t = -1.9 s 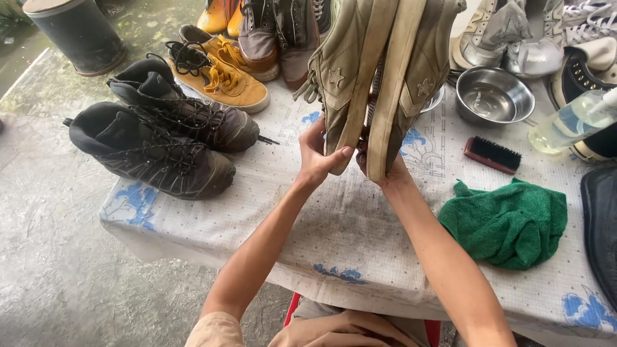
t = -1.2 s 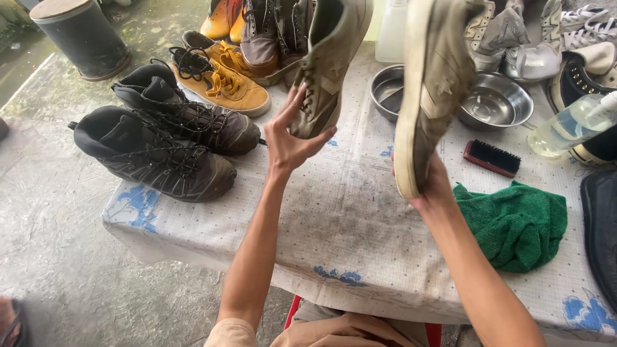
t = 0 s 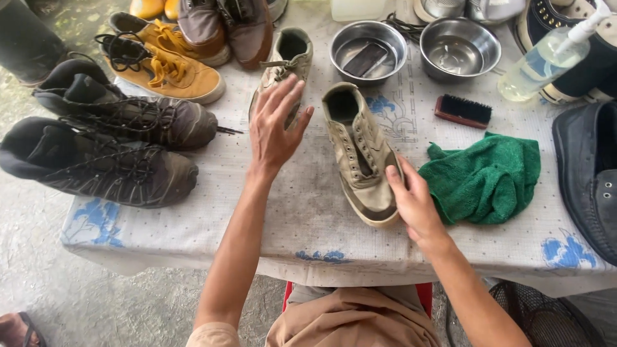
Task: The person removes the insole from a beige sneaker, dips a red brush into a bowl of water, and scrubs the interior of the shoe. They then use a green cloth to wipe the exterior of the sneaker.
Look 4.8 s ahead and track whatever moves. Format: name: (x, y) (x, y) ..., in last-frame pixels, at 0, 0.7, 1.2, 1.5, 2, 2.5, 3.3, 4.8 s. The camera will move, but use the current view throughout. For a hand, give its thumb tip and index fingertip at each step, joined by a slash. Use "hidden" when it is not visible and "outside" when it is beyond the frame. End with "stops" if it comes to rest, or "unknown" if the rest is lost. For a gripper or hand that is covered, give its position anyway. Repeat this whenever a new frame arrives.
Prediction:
beige sneaker with laces: (284, 72) (281, 87) stops
beige sneaker without laces: (361, 154) (348, 161) (348, 161) (349, 158) (348, 147) (351, 158) (355, 155) (366, 161)
left hand: (313, 106)/(304, 82) (345, 160)/(344, 114) (336, 141)/(337, 127) (346, 120)/(347, 120) (357, 203)/(310, 126) (332, 215)/(325, 148) (322, 181)/(313, 137) (357, 181)/(375, 136)
right hand: (380, 171)/(376, 154) (369, 150)/(362, 124) (356, 139)/(358, 137) (357, 151)/(356, 110) (350, 136)/(360, 149) (358, 116)/(369, 143) (374, 115)/(381, 146) (389, 155)/(384, 154)

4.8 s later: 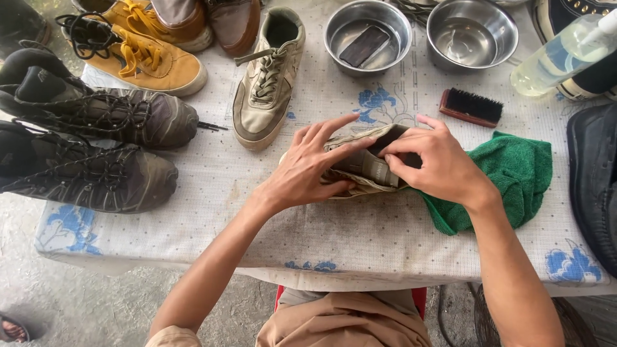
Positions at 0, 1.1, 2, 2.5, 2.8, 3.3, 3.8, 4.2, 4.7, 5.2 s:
beige sneaker without laces: (362, 166) (372, 163) (369, 162) (368, 160) (374, 154) (365, 149) stops
red brush with black bristles: (470, 107) (470, 107) (470, 107) (495, 95) (509, 39) (414, 4) (461, 31) (460, 34) (465, 27) outside
left hand: (351, 187)/(372, 138) (344, 201)/(370, 162) (360, 140)/(391, 125) (333, 202)/(354, 121) (345, 191)/(355, 124) (329, 158)/(344, 126) (327, 159)/(344, 125) (327, 158)/(343, 126) (328, 163)/(345, 125) (333, 161)/(349, 129)
right hand: (387, 159)/(381, 158) (411, 164)/(416, 140) (470, 133)/(484, 84) (495, 110)/(509, 92) (508, 47)/(509, 39) (412, 13)/outside (455, 39)/(468, 13) (453, 45)/(468, 17) (462, 35)/(474, 11) (479, 8)/outside

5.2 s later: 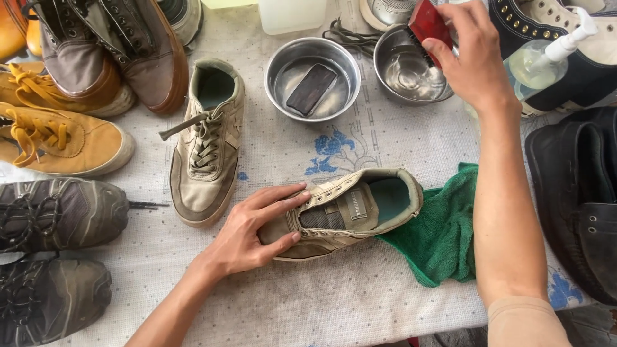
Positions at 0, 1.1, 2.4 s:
red brush with black bristles: (430, 29) (432, 28) (429, 41)
left hand: (298, 235)/(310, 194) (299, 235)/(307, 193) (358, 238)/(351, 215)
right hand: (425, 41)/(436, 11) (428, 36)/(435, 10) (424, 46)/(436, 27)

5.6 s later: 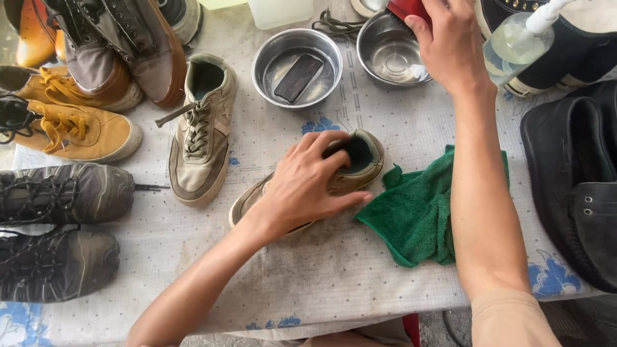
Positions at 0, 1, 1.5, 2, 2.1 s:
left hand: (371, 197)/(347, 166) (374, 166)/(342, 166) (328, 185)/(315, 193) (318, 176)/(312, 169) (317, 175)/(310, 168)
right hand: (407, 13)/outside (405, 23)/(418, 6) unknown

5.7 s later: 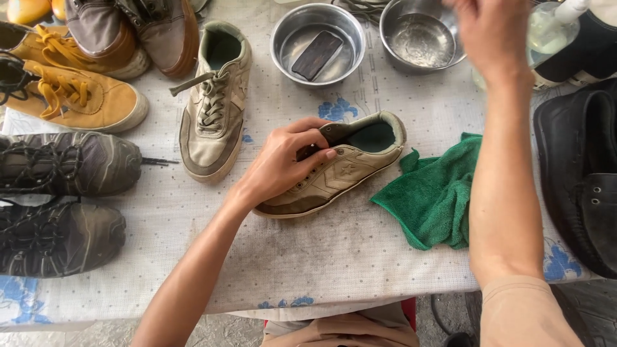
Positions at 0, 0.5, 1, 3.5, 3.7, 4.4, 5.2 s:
beige sneaker without laces: (330, 167) (328, 165) (330, 168) (324, 172) (319, 171) (317, 184) (317, 181)
red brush with black bristles: hidden (433, 9) (456, 12) hidden (402, 96) (357, 167) (360, 159)
left hand: (334, 154)/(326, 155) (331, 153)/(323, 155) (335, 150)/(327, 149) (337, 139)/(322, 153) (334, 137)/(320, 151) (335, 158)/(327, 176) (330, 153)/(338, 170)

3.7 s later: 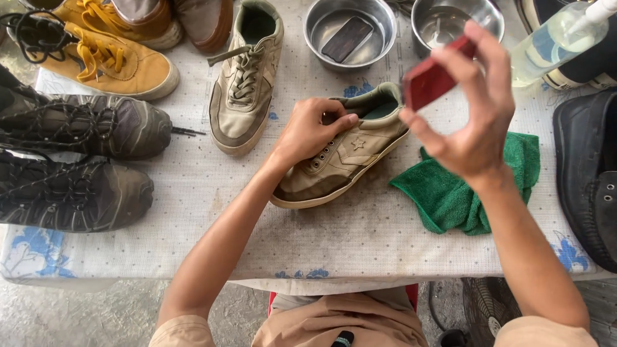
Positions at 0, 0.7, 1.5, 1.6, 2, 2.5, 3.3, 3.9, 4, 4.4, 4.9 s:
beige sneaker without laces: (342, 149) (339, 162) (340, 158) (338, 159) (341, 153) (345, 153) (351, 151) (352, 149) (353, 149) (351, 152) (356, 145)
red brush with black bristles: (439, 73) (383, 144) (386, 137) (373, 153) (382, 138) (376, 145) (406, 124) (389, 144) (414, 124) (403, 124) (410, 119)
left hand: (360, 117)/(344, 130) (360, 137)/(349, 155) (357, 131)/(360, 149) (355, 132)/(360, 151) (355, 130)/(358, 150) (356, 131)/(361, 152) (360, 133)/(361, 155) (358, 130)/(361, 149) (359, 129)/(363, 149) (360, 132)/(363, 154) (362, 130)/(354, 155)
right hand: (404, 111)/(438, 49) (362, 178)/(369, 142) (356, 177)/(368, 136) (356, 171)/(368, 134) (356, 169)/(369, 132) (357, 169)/(375, 127) (365, 160)/(390, 119) (368, 164)/(391, 127) (372, 159)/(396, 122) (366, 156)/(389, 118) (369, 166)/(387, 126)

